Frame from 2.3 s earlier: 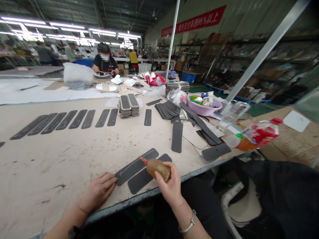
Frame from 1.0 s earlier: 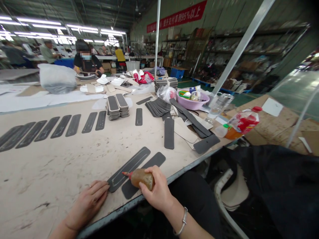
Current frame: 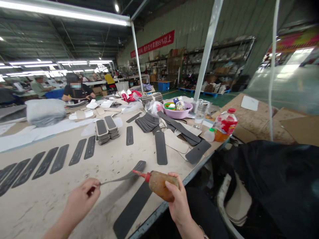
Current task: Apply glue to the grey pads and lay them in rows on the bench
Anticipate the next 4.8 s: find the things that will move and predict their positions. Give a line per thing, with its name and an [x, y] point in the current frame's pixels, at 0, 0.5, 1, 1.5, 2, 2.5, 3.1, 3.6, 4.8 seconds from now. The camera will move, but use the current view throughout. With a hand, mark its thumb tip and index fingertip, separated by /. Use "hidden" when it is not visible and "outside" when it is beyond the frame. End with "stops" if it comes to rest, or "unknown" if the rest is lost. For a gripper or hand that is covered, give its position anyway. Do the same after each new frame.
glue bottle with red nozzle: [161, 185] [169, 184] [172, 186] [175, 182] [169, 194] [143, 218] [148, 204] [164, 186] [161, 195]
long grey pad: [125, 176] [129, 112] [143, 139] [141, 138] stops
long grey pad: [135, 206] [135, 206] [135, 206] [135, 206] [140, 202] [135, 196] [132, 197] stops
left hand: [98, 185]/[99, 187] [122, 108]/[118, 109] [143, 151]/[143, 152] [144, 149]/[144, 149] [122, 238]/[126, 232] [110, 233]/[117, 227] stops
right hand: [168, 182]/[170, 177] [179, 182]/[178, 178] [183, 183]/[180, 178] [186, 181]/[183, 177] [172, 194]/[175, 184] [146, 224]/[149, 208] [151, 209]/[151, 199] [163, 190]/[166, 182] [164, 198]/[165, 190]

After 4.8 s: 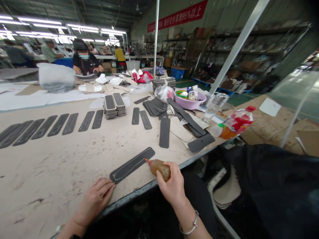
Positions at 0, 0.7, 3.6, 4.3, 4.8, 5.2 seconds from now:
glue bottle with red nozzle: [159, 169] [160, 164] [150, 168] [167, 165] [191, 154] [193, 156]
right hand: [161, 172]/[163, 166] [161, 168]/[164, 162] [154, 168]/[159, 162] [177, 165]/[176, 160] [201, 154]/[198, 149] [203, 155]/[200, 153]

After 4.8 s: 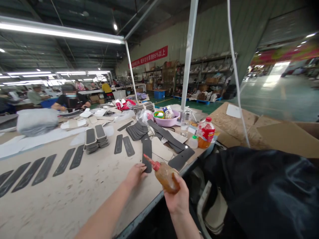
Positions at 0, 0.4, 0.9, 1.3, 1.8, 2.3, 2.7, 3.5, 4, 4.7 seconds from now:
glue bottle with red nozzle: [166, 177] [170, 180] [164, 183] [144, 195] [95, 237] [101, 226] [128, 189] outside [114, 217] [104, 221]
long grey pad: [147, 154] [146, 155] [145, 157] [106, 205] [93, 216] stops
right hand: [174, 175]/[173, 171] [178, 176]/[176, 174] [171, 180]/[170, 175] [148, 191]/[151, 183] outside/[103, 223] [104, 231]/[106, 217] [128, 193]/[131, 185] outside/[98, 228] [117, 221]/[119, 209] [109, 225]/[109, 212]

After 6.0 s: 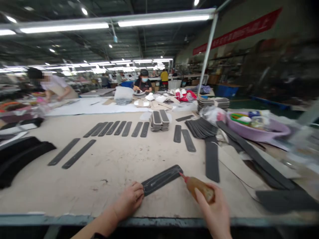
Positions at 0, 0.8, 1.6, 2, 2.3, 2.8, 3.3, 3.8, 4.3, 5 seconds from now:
glue bottle with red nozzle: [199, 189] hidden [186, 191] [214, 194] [251, 205] [251, 205] [211, 201] [162, 204] [170, 194] [168, 199]
long grey pad: [161, 180] [95, 156] hidden hidden hidden hidden [94, 152] stops
long grey pad: [212, 161] [212, 161] [212, 161] [212, 161] [212, 161] [218, 155] [162, 179] [158, 184] stops
left hand: [144, 195]/[145, 200] [84, 171]/[85, 173] unknown

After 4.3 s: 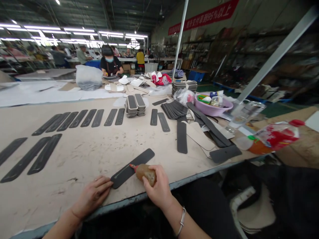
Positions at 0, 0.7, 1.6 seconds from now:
glue bottle with red nozzle: [145, 175] [142, 179] [164, 165]
right hand: [148, 178]/[149, 170] [145, 183]/[148, 173] [165, 169]/[167, 162]

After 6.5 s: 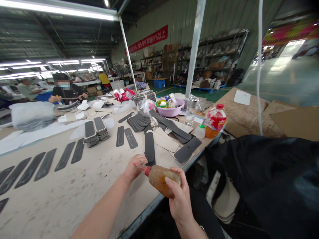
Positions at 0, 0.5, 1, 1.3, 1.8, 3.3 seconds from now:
glue bottle with red nozzle: [163, 180] [147, 192] outside [99, 235] [128, 189] [114, 210]
long grey pad: [149, 147] [104, 206] [85, 221] [87, 219] stops
left hand: [146, 161]/[146, 166] [81, 232]/[89, 228] outside stops
right hand: [168, 178]/[173, 172] [149, 190]/[156, 180] outside/[102, 230] outside/[103, 225] [130, 193]/[132, 185] [118, 215]/[117, 204]

